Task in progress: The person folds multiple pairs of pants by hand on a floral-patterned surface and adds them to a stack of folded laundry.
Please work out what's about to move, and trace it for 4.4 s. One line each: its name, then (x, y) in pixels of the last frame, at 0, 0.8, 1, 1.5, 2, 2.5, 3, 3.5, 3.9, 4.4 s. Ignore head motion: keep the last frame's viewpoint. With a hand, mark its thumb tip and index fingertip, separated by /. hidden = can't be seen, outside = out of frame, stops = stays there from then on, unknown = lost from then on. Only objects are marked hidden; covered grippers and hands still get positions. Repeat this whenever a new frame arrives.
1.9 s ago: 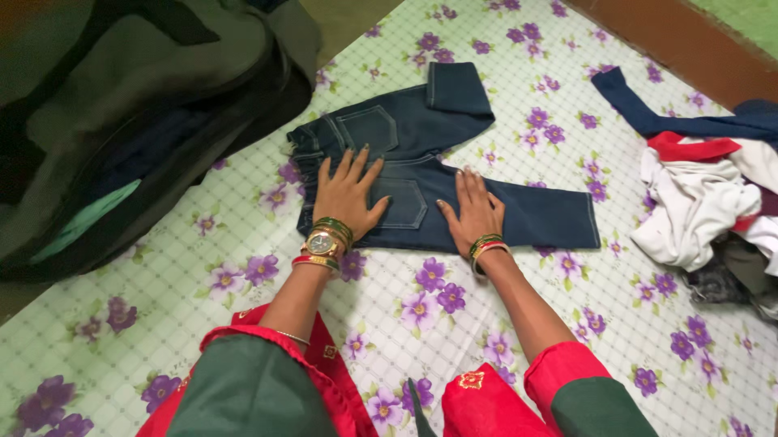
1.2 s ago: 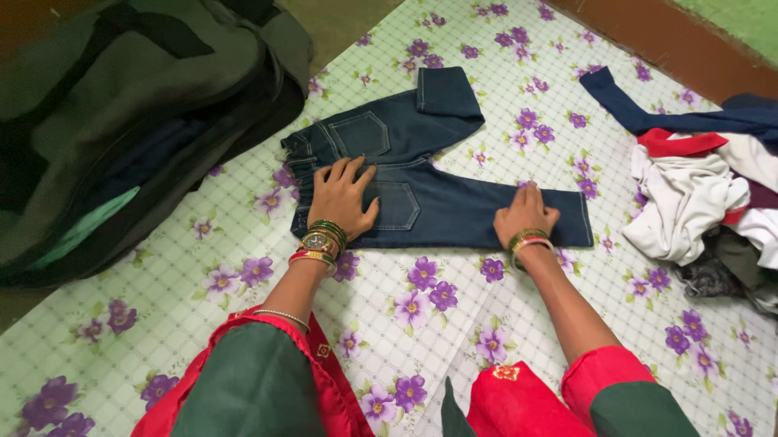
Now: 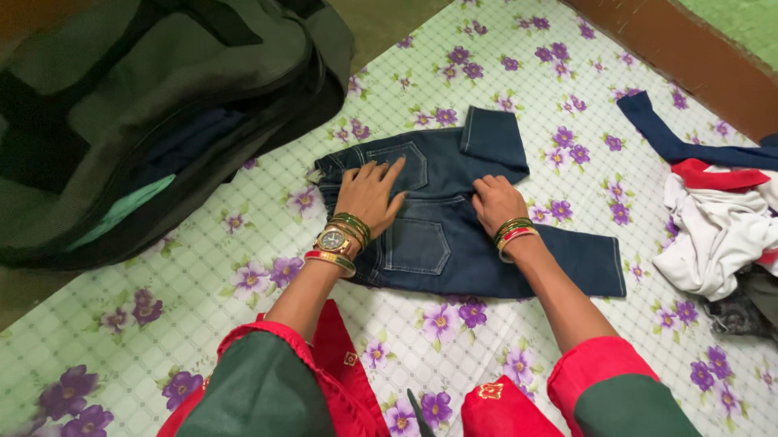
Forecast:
dark blue denim jeans: (456, 204) (459, 204) (461, 201) (466, 202) (466, 202) (466, 202) (466, 202) (459, 219) (471, 232) (504, 237)
left hand: (403, 193)/(399, 157) (402, 201)/(400, 168) (402, 203)/(400, 168) (403, 205)/(402, 170) (404, 204)/(402, 170) (406, 206)/(403, 171) (376, 201)/(384, 183) (318, 209)/(345, 181) (374, 182)/(366, 174) (428, 203)/(412, 157)
right hand: (473, 195)/(476, 190) (604, 165)/(633, 149) (542, 145)/(568, 123) (447, 171)/(462, 140) (510, 179)/(540, 158) (418, 232)/(430, 192) (415, 240)/(426, 201) (418, 240)/(424, 207) (398, 265)/(426, 213) (564, 190)/(576, 154)

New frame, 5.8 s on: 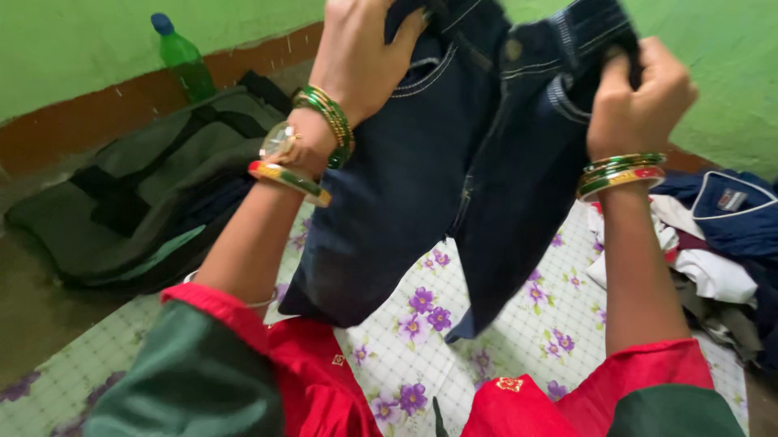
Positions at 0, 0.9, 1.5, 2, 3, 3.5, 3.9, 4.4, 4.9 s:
dark blue denim jeans: (462, 182) (408, 278) (410, 282) (408, 282) (412, 288) stops
left hand: (415, 34)/(405, 6) (383, 266)/(379, 245) (392, 224)/(389, 220) (401, 229)/(399, 212) (404, 225)/(396, 218) (403, 228)/(399, 219) (403, 228)/(399, 221) (401, 226)/(400, 219) (408, 232)/(400, 222)
right hand: (612, 61)/(609, 68) (434, 267)/(433, 250) (399, 228)/(402, 216) (413, 221)/(414, 219) (410, 225)/(413, 222) stops

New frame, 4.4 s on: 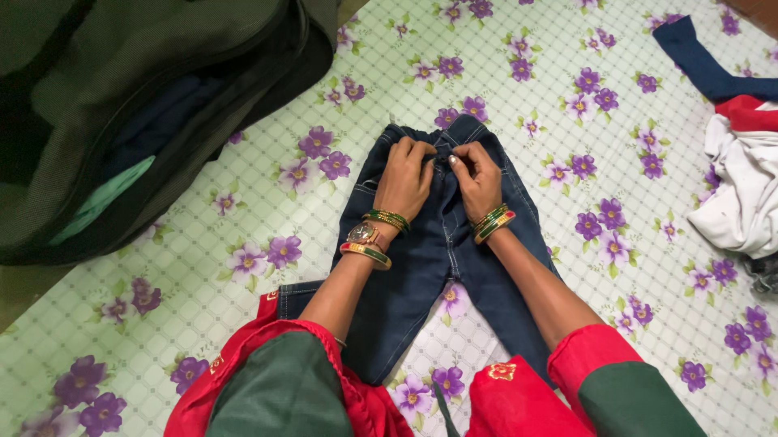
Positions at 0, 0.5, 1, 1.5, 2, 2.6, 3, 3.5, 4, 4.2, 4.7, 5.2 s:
left hand: (432, 162)/(431, 152) (441, 171)/(429, 154) (446, 171)/(430, 158) (445, 171)/(434, 154) (445, 173)/(432, 159) (445, 169)/(432, 158) (450, 166)/(435, 157) (427, 171)/(448, 160) (427, 167)/(436, 157) (429, 157)/(438, 149) (409, 139)/(417, 128) (399, 125)/(389, 99)
right hand: (453, 158)/(454, 157) (450, 157)/(451, 159) (449, 156)/(448, 161) (445, 162)/(449, 163) (445, 155)/(448, 163) (450, 150)/(454, 158) (464, 146)/(467, 155) (467, 158)/(472, 150) (447, 172)/(449, 166) (449, 167)/(452, 162) (449, 189)/(451, 185) (471, 151)/(499, 123)

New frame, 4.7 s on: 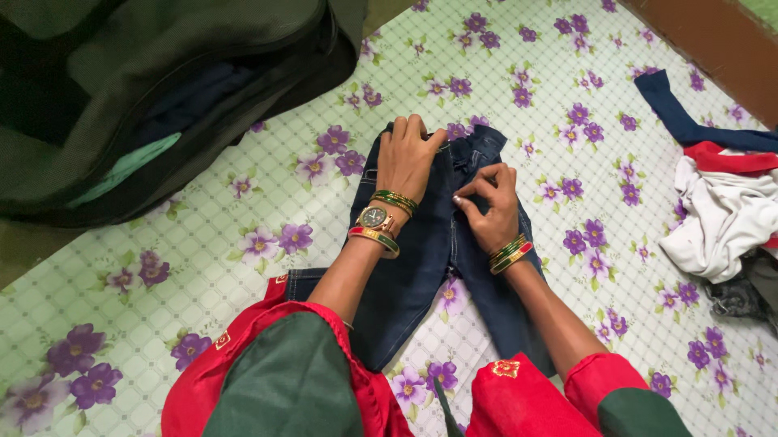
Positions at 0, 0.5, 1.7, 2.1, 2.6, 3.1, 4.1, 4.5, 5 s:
dark blue denim jeans: (445, 252) (450, 250) (541, 353) (568, 415) hidden hidden hidden outside (636, 299)
left hand: (431, 148)/(440, 139) (421, 135)/(416, 110) (512, 194)/(542, 181) (498, 200)/(499, 186) outside outside unknown
right hand: (462, 198)/(465, 194) (478, 168)/(506, 146) (583, 206)/(551, 187) (615, 258)/(623, 230) outside outside unknown

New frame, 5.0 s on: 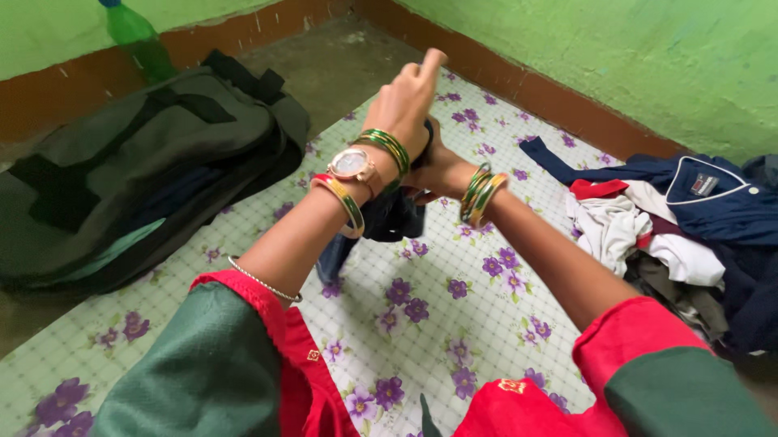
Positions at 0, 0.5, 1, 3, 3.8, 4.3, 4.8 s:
dark blue denim jeans: (391, 212) (521, 125) (582, 147) stops
navy blue pants: (171, 194) (171, 194) (171, 194) (93, 189) (90, 171) (122, 132) (225, 114)
dark green duffel bag: (140, 180) (140, 180) (140, 180) (135, 154) (127, 154) (133, 178) (133, 178)
left hand: (414, 112)/(433, 63) (490, 165)/(500, 121) (448, 192)/(457, 163) (11, 84)/(17, 98) (9, 93)/(11, 105) (98, 173)/(41, 117) (174, 128)/(169, 112)
right hand: (392, 178)/(418, 117) (541, 132)/(534, 130) (477, 181)/(477, 175) (112, 198)/(108, 178) (121, 160)/(106, 142) (117, 71)/(90, 53) (284, 25)/(252, 5)

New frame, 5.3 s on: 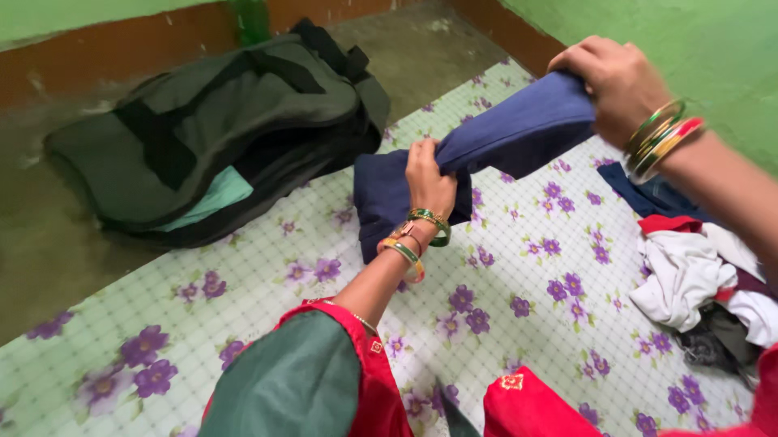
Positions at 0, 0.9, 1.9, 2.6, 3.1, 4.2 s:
navy blue pants: (462, 155) (375, 211) (482, 178) (506, 212) (487, 244) (470, 247)
left hand: (443, 167)/(439, 143) (359, 193)/(372, 167) (435, 233)/(424, 195) (413, 231)/(439, 200) (473, 244)/(463, 231) (452, 238)/(434, 203)
right hand: (584, 91)/(553, 75) (449, 213)/(456, 212) (559, 145)/(544, 147) (558, 198)/(548, 196) (514, 242)/(534, 221) (489, 249)/(492, 225)

